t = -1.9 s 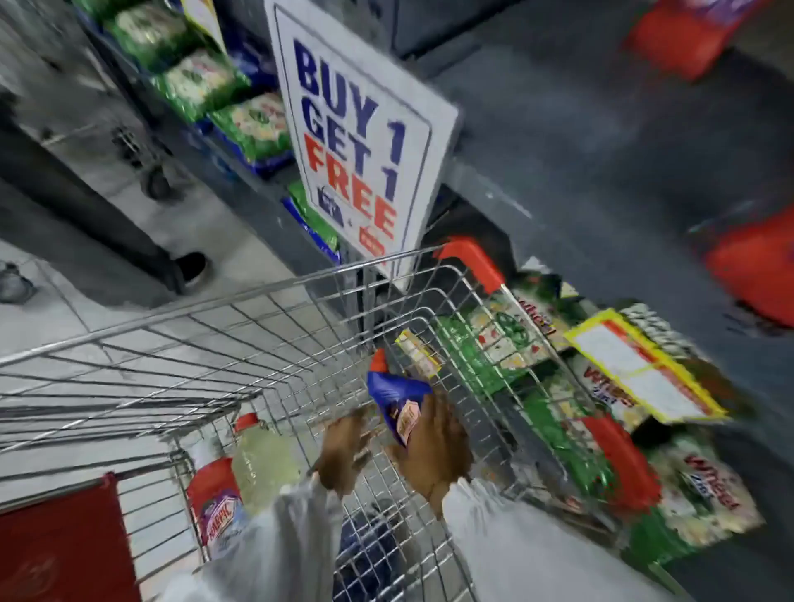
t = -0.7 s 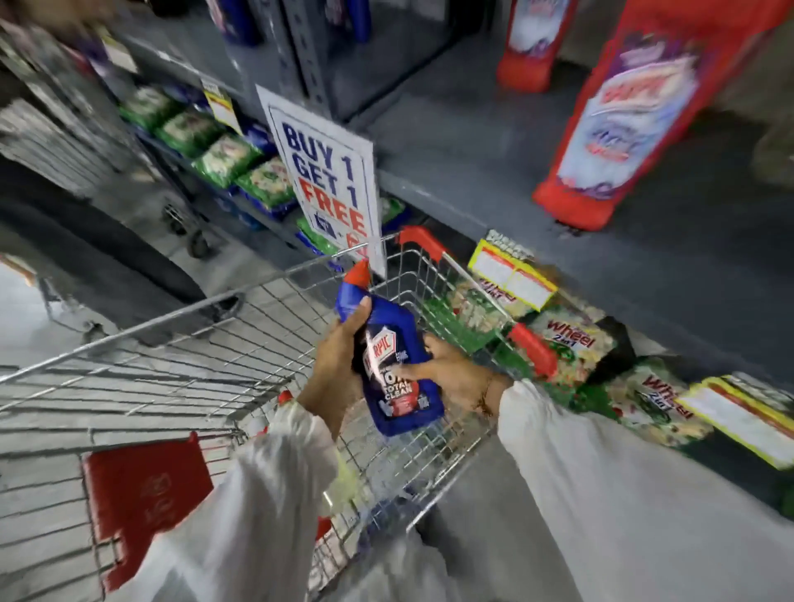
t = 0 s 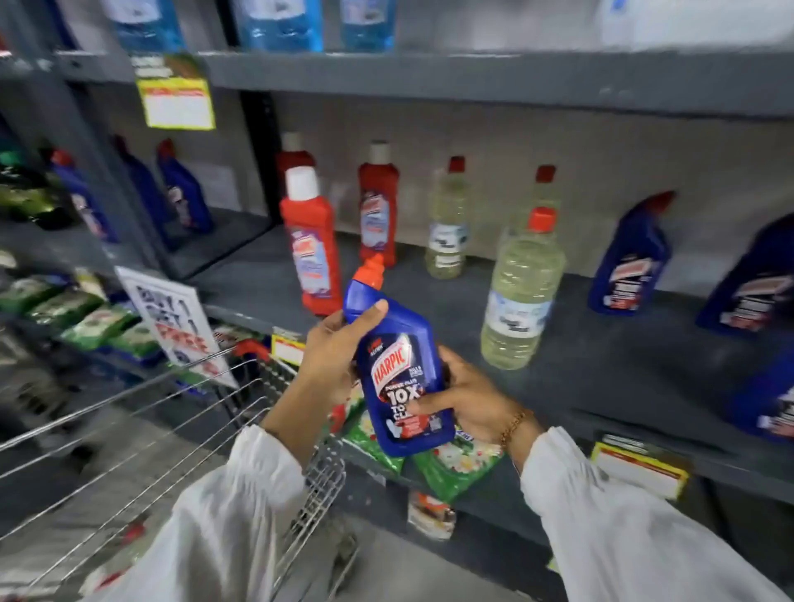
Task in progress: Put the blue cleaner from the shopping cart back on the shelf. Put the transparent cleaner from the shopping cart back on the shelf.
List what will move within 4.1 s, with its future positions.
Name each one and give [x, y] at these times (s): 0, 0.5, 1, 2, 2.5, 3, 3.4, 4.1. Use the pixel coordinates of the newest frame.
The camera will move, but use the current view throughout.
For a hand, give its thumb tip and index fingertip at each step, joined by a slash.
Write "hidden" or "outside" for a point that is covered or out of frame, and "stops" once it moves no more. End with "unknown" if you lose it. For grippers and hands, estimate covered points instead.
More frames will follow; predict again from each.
blue Harpic cleaner bottle: [396, 369] [738, 355] [732, 340] hidden hidden hidden hidden [591, 341]
transparent cleaner bottle with red cap: hidden hidden hidden [186, 577] [187, 547] [189, 513] [180, 478] [344, 337]
left hand: [389, 312]/[385, 314] [707, 330]/[701, 300] [719, 321]/[692, 279] [129, 553]/[129, 564] [134, 536]/[135, 547] [158, 447]/[151, 465] [153, 412]/[147, 415] [346, 302]/[335, 275]
right hand: [409, 418]/[401, 357] [658, 398]/[671, 362] [659, 384]/[696, 356] unknown

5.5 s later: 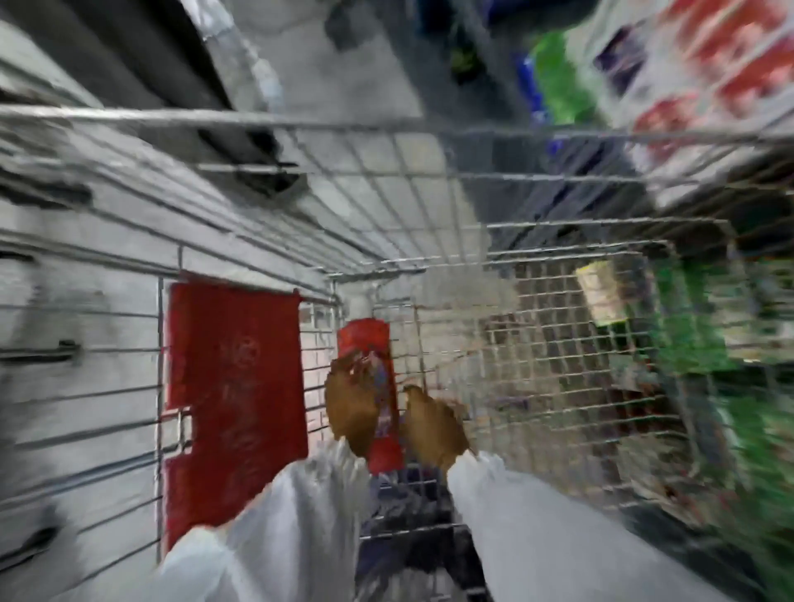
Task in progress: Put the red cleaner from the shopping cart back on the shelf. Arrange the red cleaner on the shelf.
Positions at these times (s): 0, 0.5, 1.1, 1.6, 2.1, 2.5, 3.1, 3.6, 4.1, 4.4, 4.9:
red Harpic cleaner bottle: [368, 385] [397, 400] [604, 414] hidden hidden hidden hidden hidden hidden hidden hidden
left hand: [356, 359]/[347, 359] [379, 370]/[364, 368] [611, 336]/[609, 307] unknown
right hand: [396, 422]/[404, 400] [387, 442]/[390, 417] [554, 521]/[515, 466] outside/[770, 545] outside outside unknown

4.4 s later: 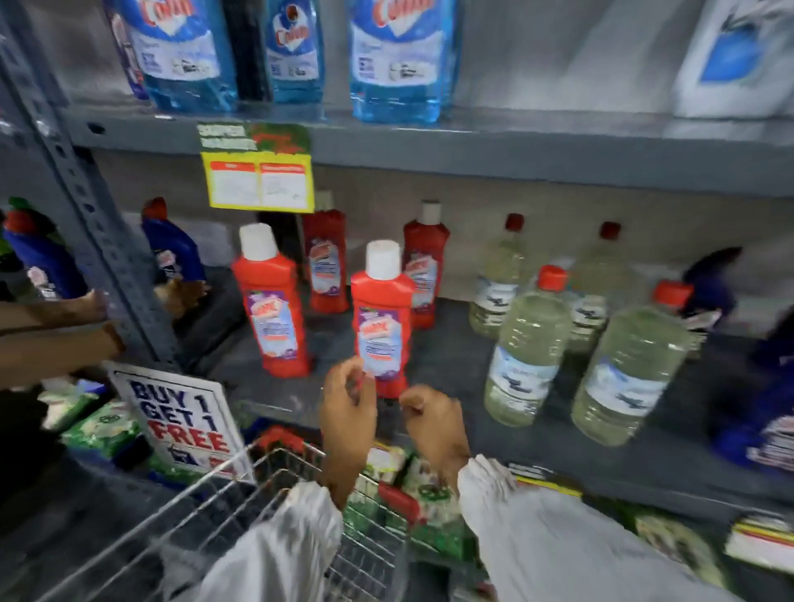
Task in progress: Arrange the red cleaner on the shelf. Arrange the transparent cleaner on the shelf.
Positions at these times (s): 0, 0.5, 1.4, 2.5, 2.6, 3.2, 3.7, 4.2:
red Harpic cleaner bottle: [381, 326] [387, 328] [406, 327] [407, 322] [402, 329] stops
left hand: [371, 372]/[364, 362] [344, 331]/[368, 319] [364, 342]/[374, 345] [312, 353]/[257, 346] [318, 366]/[267, 357] [559, 420]/[501, 375] [543, 416]/[497, 379] [603, 441]/[545, 394]
right hand: [407, 407]/[394, 407] [391, 385]/[408, 335] [397, 390]/[434, 347] [372, 377]/[440, 354] [394, 379]/[444, 356] [583, 427]/[657, 395] [593, 425]/[646, 390] [713, 426]/[727, 432]

